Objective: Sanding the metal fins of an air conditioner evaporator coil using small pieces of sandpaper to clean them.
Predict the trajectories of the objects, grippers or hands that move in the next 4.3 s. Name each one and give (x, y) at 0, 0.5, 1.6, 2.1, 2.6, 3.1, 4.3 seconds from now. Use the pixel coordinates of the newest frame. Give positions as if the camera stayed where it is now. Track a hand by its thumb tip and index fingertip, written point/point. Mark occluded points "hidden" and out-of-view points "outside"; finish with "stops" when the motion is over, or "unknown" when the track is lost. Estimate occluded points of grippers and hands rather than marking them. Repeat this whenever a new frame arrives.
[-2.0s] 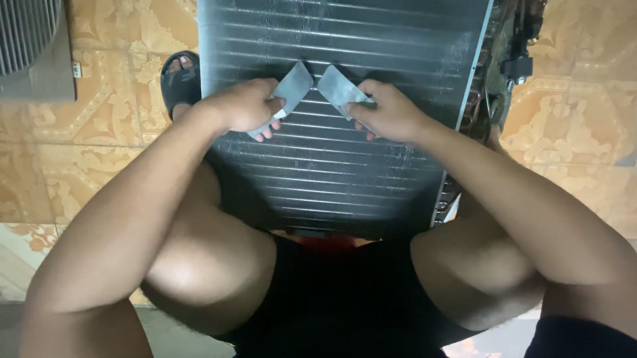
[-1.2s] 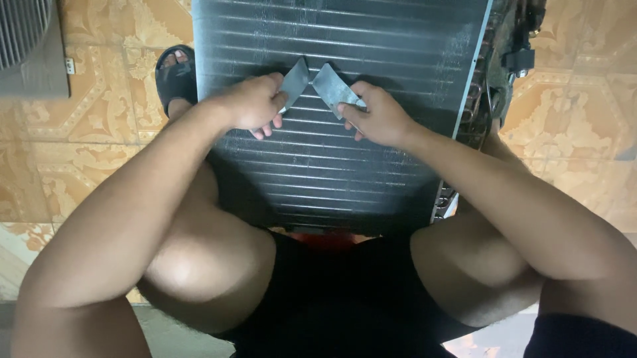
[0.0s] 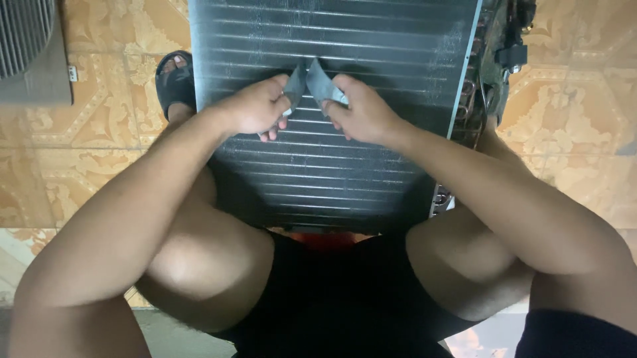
flat gray scraper piece with white band: (290, 101) (280, 97) (281, 99) (281, 100) (281, 98) (280, 99) (271, 72)
flat gray scraper piece with stained end: (333, 96) (336, 96) (332, 102) (332, 101) (333, 101) (333, 101) (363, 57)
left hand: (287, 98)/(291, 91) (278, 96)/(278, 86) (279, 96)/(276, 86) (277, 96)/(275, 82) (278, 96)/(275, 81) (279, 96)/(278, 83) (269, 72)/(279, 75)
right hand: (328, 105)/(326, 96) (332, 104)/(331, 99) (329, 109)/(329, 106) (329, 108)/(329, 101) (328, 107)/(328, 101) (329, 109)/(328, 101) (357, 69)/(350, 56)

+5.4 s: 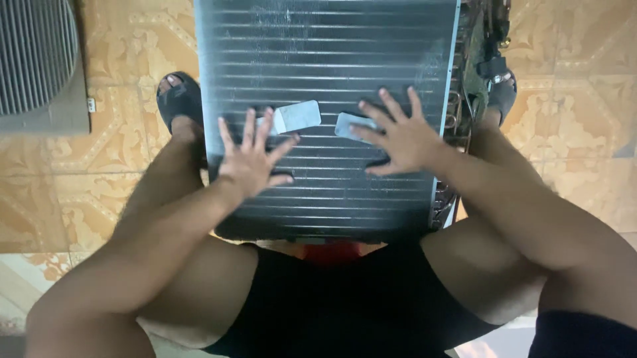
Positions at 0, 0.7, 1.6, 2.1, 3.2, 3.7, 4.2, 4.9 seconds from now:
left hand: (295, 177)/(294, 137) (310, 196)/(324, 171) (308, 188)/(324, 167) (304, 188)/(315, 162) (273, 155)/(249, 129) (284, 160)/(256, 131) (285, 163)/(258, 133) (286, 159)/(261, 131)
right hand: (370, 169)/(351, 126) (365, 176)/(344, 147) (365, 168)/(345, 141) (365, 170)/(348, 141) (385, 152)/(415, 122) (370, 166)/(405, 133) stops

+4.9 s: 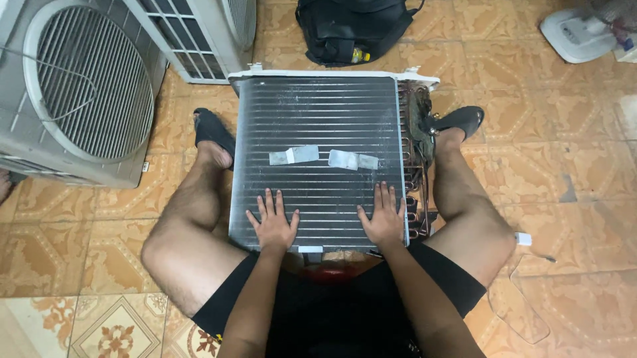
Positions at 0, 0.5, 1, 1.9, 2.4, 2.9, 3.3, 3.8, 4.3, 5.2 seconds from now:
flat gray scraper piece with white band: (294, 155) (294, 155) (276, 180) (271, 165) (264, 148) (267, 149) (272, 149) (262, 148) (253, 147) (308, 172)
flat gray scraper piece with stained end: (353, 160) (353, 160) (337, 176) (300, 145) (304, 147) (304, 148) (303, 151) (297, 149) (321, 152) (336, 153)
left hand: (296, 211)/(279, 193) (290, 235)/(281, 208) (297, 209)/(294, 196) (299, 192)/(299, 188) (278, 159)/(282, 152) (282, 157)/(283, 148) (278, 168)/(286, 152) (287, 167)/(288, 149) (266, 148)/(260, 143) (291, 162)/(285, 139)
right hand: (359, 208)/(377, 187) (351, 194)/(364, 177) (345, 199)/(348, 195) (306, 154)/(312, 158) (308, 158)/(317, 162) (307, 158)/(311, 161) (306, 160)/(311, 162) (302, 159)/(306, 160) (327, 158)/(336, 152) (366, 156)/(370, 139)

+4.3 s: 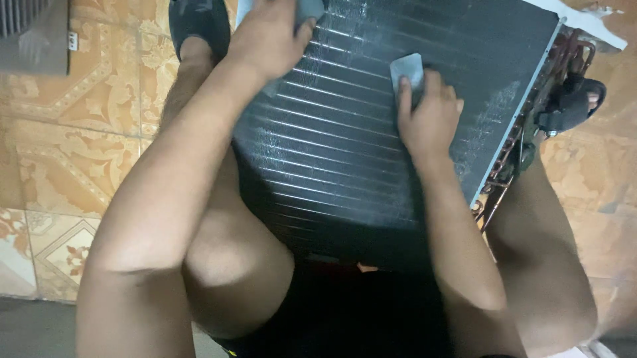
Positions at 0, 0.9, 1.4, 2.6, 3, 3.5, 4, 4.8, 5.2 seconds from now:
flat gray scraper piece with white band: (294, 42) (378, 127) (378, 127) (378, 127) (378, 127) (369, 120) (369, 129) (451, 179) (438, 191)
flat gray scraper piece with stained end: (414, 94) (436, 101) (436, 101) (436, 101) (436, 101) (428, 105) (517, 198) (512, 194) (507, 205)
left hand: (306, 22)/(297, 3) (341, 65)/(347, 16) (332, 65)/(321, 19) (398, 182)/(397, 141) (398, 185)/(397, 145) (362, 130)/(341, 96) (350, 118)/(346, 92) (408, 164)/(416, 151) (402, 180)/(409, 160)
right hand: (405, 82)/(422, 75) (464, 100)/(487, 72) (449, 97)/(480, 70) (440, 131)/(466, 104) (451, 115)/(462, 112) (408, 97)/(417, 94) (483, 189)/(475, 171) (470, 177)/(467, 180) (458, 191)/(460, 185)

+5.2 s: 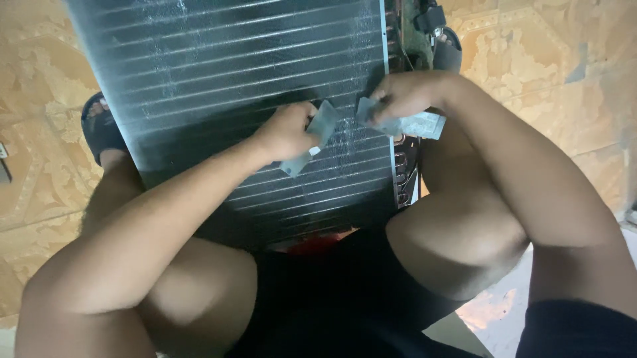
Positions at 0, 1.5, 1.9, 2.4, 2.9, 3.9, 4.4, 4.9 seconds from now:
flat gray scraper piece with white band: (311, 138) (307, 156) (309, 155) (309, 156) (306, 156) (309, 154) stops
flat gray scraper piece with stained end: (400, 119) (385, 134) (382, 134) (383, 135) (380, 136) (379, 126) (377, 127) (373, 125)
left hand: (314, 141)/(317, 119) (321, 154)/(322, 149) (323, 150)/(325, 144) (322, 150)/(326, 143) (323, 154)/(327, 153) (314, 150)/(323, 142) (312, 145)/(322, 133) (317, 145)/(326, 134)
right hand: (371, 126)/(377, 119) (358, 132)/(363, 126) (354, 136)/(363, 133) (357, 136)/(364, 131) (354, 135)/(359, 124) (350, 123)/(358, 109) (349, 124)/(356, 110) (346, 126)/(352, 112)

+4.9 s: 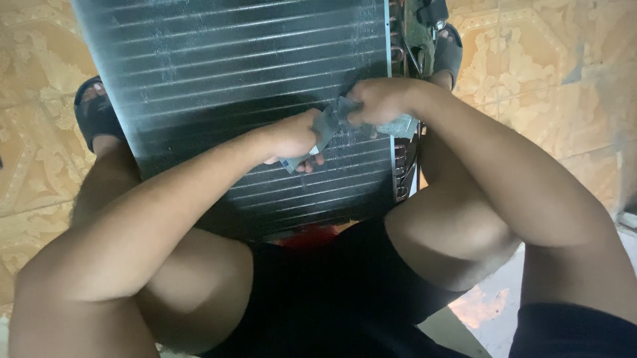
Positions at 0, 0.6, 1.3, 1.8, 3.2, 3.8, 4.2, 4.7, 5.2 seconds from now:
flat gray scraper piece with white band: (312, 140) (315, 147) (314, 146) (308, 147) (309, 150) (308, 129) (307, 135) (311, 134) (290, 143)
flat gray scraper piece with stained end: (378, 117) (371, 124) (370, 126) (378, 125) (367, 132) (379, 113) (378, 115) (382, 116) (370, 112)
left hand: (320, 137)/(328, 126) (320, 137)/(330, 131) (320, 137)/(331, 131) (312, 143)/(325, 132) (316, 145)/(327, 134) (322, 121)/(332, 106) (312, 132)/(324, 119) (318, 135)/(332, 118) (296, 145)/(309, 128)
right hand: (349, 118)/(355, 104) (349, 118)/(356, 119) (345, 121)/(355, 128) (352, 123)/(358, 120) (344, 130)/(351, 129) (350, 116)/(353, 94) (354, 119)/(366, 117) (357, 115)/(362, 111) (354, 117)/(354, 112)

